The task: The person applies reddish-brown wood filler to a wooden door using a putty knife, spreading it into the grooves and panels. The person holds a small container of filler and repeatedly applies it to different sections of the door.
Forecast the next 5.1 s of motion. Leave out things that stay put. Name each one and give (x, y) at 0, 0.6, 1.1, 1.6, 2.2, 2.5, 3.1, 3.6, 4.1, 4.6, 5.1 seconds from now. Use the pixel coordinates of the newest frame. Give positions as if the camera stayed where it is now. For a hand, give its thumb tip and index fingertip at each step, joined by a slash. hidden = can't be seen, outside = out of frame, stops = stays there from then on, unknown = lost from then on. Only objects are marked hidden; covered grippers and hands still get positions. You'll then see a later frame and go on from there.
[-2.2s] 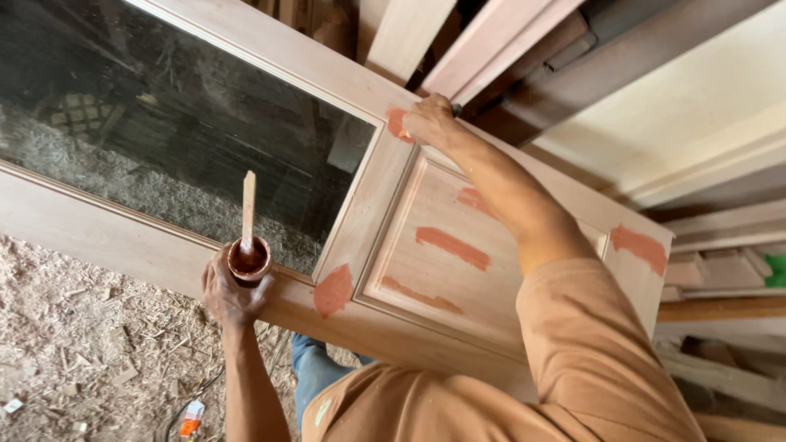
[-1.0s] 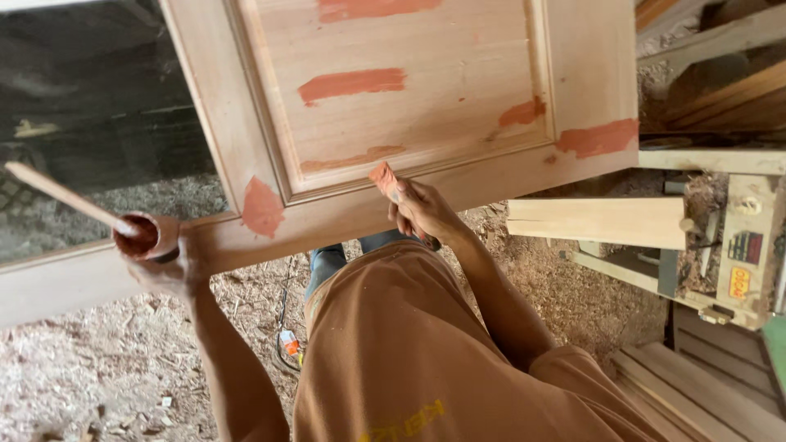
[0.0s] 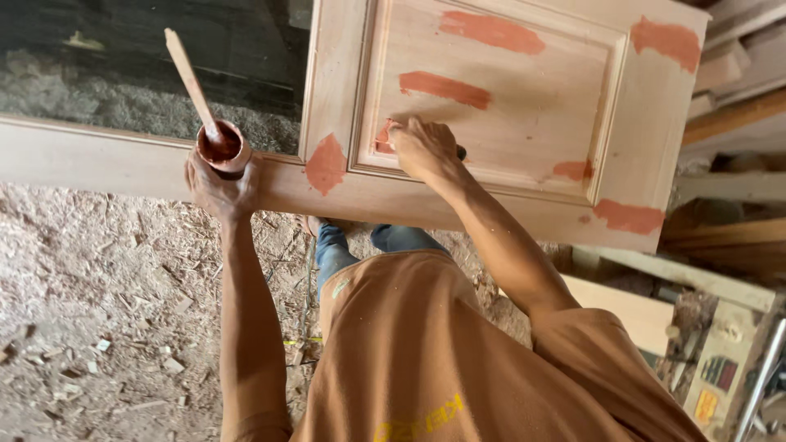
small cup of reddish-brown filler with wooden stir stick: (224, 146) (226, 141) (227, 138) (206, 157) (252, 286) (297, 351) (302, 372) (241, 420) outside outside outside
putty knife with dark handle: (411, 142) (449, 157) (534, 184) (543, 228) (567, 207) (566, 195) (459, 201) (305, 281) (208, 355) (49, 392) outside
left hand: (248, 152)/(202, 135) (257, 148)/(210, 127) (259, 150)/(208, 122) (241, 162)/(172, 143) (222, 293)/(237, 300) (285, 362)/(283, 358) (309, 353)/(293, 368) (247, 397)/(228, 413) (169, 427)/(154, 441) (172, 431)/outside (97, 430)/outside
right hand: (410, 140)/(398, 133) (452, 157)/(438, 140) (530, 180)/(512, 172) (548, 230)/(532, 213) (569, 211)/(555, 192) (569, 203)/(551, 185) (471, 202)/(445, 197) (314, 288)/(302, 276) (208, 366)/(209, 339) (43, 399)/(54, 391) outside

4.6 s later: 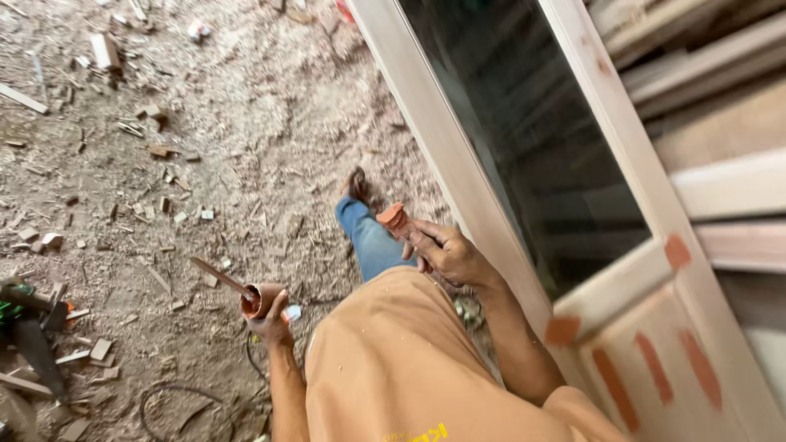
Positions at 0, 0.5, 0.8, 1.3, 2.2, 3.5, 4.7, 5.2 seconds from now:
small cup of reddish-brown filler with wooden stir stick: (262, 301) (247, 247) (239, 202) (197, 131) (179, 104) (188, 113) (186, 112) (191, 131)
putty knife with dark handle: (408, 232) (412, 77) (393, 58) (369, 35) outside (344, 49) outside outside
left hand: (286, 294)/(262, 287) (273, 237)/(236, 233) (263, 197)/(232, 193) (221, 126)/(191, 129) (201, 97)/(173, 102) (211, 105)/(185, 109) (209, 105)/(185, 109) (212, 122)/(190, 127)
right hand: (413, 234)/(398, 231) (409, 64)/(401, 64) (391, 46)/(385, 54) (371, 41)/(364, 32) outside (339, 41)/(353, 57) (333, 3)/(340, 10) outside

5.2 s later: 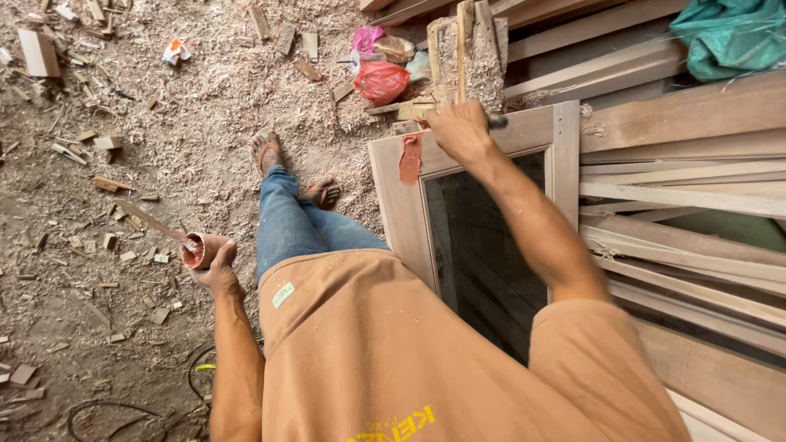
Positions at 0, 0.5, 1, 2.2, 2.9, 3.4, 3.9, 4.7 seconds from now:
small cup of reddish-brown filler with wooden stir stick: (204, 252) (229, 231) (231, 226) (387, 186) (419, 179) (427, 162) (424, 175) (419, 164)
putty knife with dark handle: (458, 123) (424, 162) (429, 209) (551, 107) (611, 54) (615, 54) (630, 51) (629, 55)
left hand: (232, 243)/(200, 237) (261, 232)/(221, 220) (263, 226)/(222, 214) (403, 201)/(384, 167) (435, 193)/(421, 151) (443, 176)/(428, 135) (442, 188)/(425, 149) (434, 179)/(422, 140)
right hand: (439, 122)/(436, 123) (425, 179)/(428, 178) (431, 216)/(428, 201) (549, 99)/(545, 88) (610, 53)/(605, 45) (616, 50)/(606, 57) (628, 50)/(619, 56) (631, 60)/(623, 61)

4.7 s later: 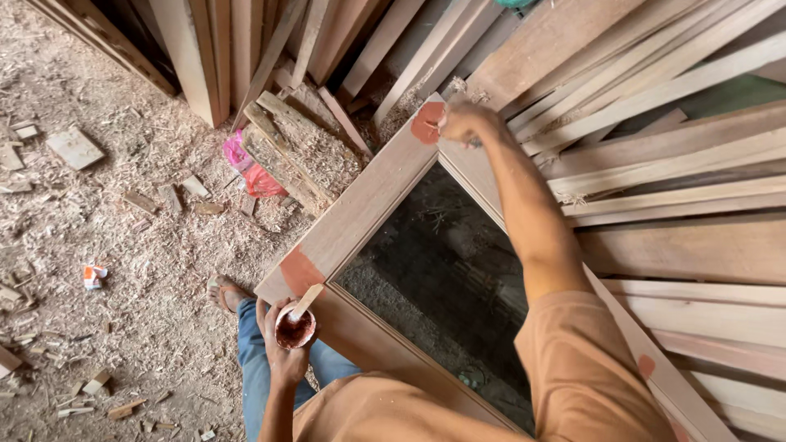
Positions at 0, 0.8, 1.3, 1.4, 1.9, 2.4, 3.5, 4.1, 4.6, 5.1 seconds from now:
small cup of reddish-brown filler with wooden stir stick: (295, 327) (297, 321) (291, 324) (294, 322) (285, 324) (284, 325) (283, 286) (331, 287) (352, 315) (342, 336)
putty knife with dark handle: (452, 129) (453, 125) (452, 135) (447, 125) (459, 132) (454, 132) (458, 199) (573, 309) (597, 299) (608, 293)
left hand: (317, 329)/(288, 304) (321, 324)/(289, 297) (315, 327)/(286, 301) (316, 327)/(289, 300) (315, 326)/(283, 299) (309, 326)/(280, 299) (311, 291)/(286, 265) (356, 305)/(335, 263) (379, 325)/(358, 288) (373, 340)/(341, 303)
right hand: (454, 134)/(452, 134) (449, 126)/(447, 126) (454, 141)/(457, 151) (451, 136)/(450, 145) (462, 144)/(465, 150) (456, 142)/(460, 151) (460, 203)/(454, 189) (573, 308)/(587, 298) (593, 307)/(588, 294) (600, 293)/(590, 283)

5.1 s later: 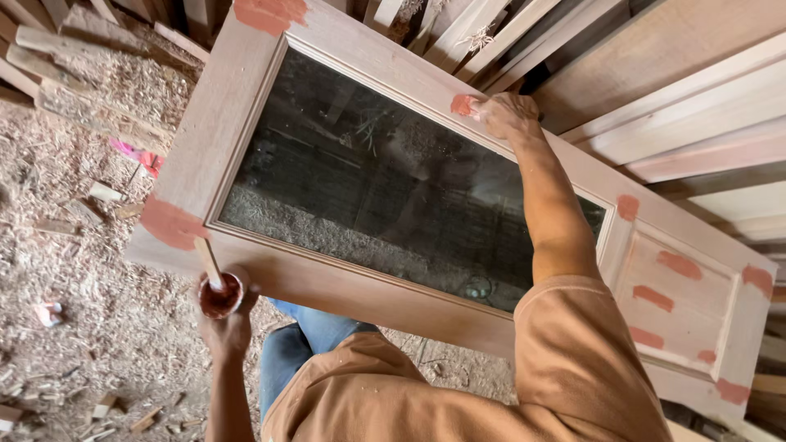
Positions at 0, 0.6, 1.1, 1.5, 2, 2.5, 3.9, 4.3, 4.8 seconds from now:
small cup of reddish-brown filler with wooden stir stick: (222, 293) (329, 342) (409, 347) (415, 357) (436, 384) (418, 401) (338, 362) (368, 325) (385, 309)
putty knife with dark handle: (494, 108) (577, 129) (521, 328) (545, 354) (536, 370) (548, 380) (517, 378) (499, 393) (502, 361)
left hand: (257, 283)/(208, 268) (361, 343)/(322, 317) (439, 352)/(405, 318) (442, 369)/(411, 329) (466, 391)/(429, 355) (447, 404)/(410, 373) (371, 371)/(329, 335) (395, 343)/(370, 297) (402, 332)/(389, 289)
right hand: (483, 114)/(475, 113) (546, 137)/(549, 130) (524, 334)/(505, 322) (548, 366)/(529, 353) (539, 382)/(528, 377) (552, 391)/(540, 368) (525, 367)/(504, 359) (516, 384)/(499, 376) (511, 356)/(505, 351)

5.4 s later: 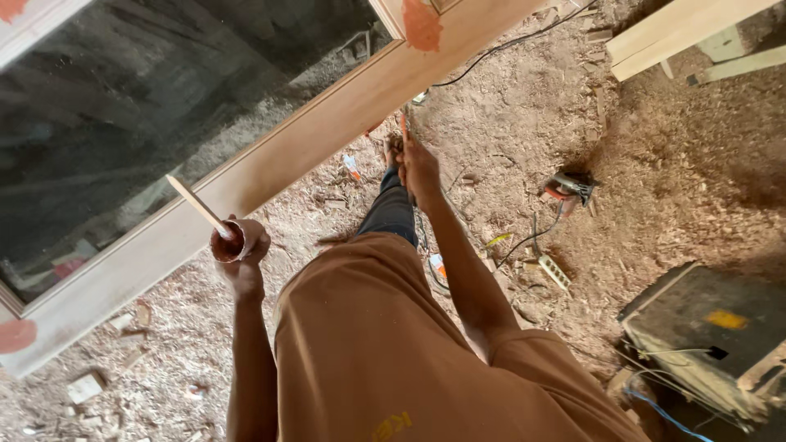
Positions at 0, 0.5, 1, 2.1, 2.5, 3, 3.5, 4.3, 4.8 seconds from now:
small cup of reddish-brown filler with wooden stir stick: (236, 241) (224, 227) (212, 240) (301, 312) (396, 271) (478, 182) (580, 83) (591, 31) (592, 29)
putty knife with dark handle: (405, 145) (362, 154) (355, 166) (426, 241) (514, 237) (552, 210) (656, 104) outside outside
left hand: (265, 238)/(223, 220) (255, 232)/(217, 205) (238, 242)/(211, 219) (327, 313)/(298, 292) (421, 285)/(398, 251) (497, 200)/(483, 167) (601, 105)/(588, 64) (611, 54)/(591, 21) (613, 52)/(590, 18)
right hand: (410, 141)/(402, 134) (356, 159)/(358, 145) (353, 163)/(351, 148) (436, 225)/(418, 236) (526, 218)/(513, 221) (569, 194)/(555, 194) (683, 95)/(657, 92) outside outside

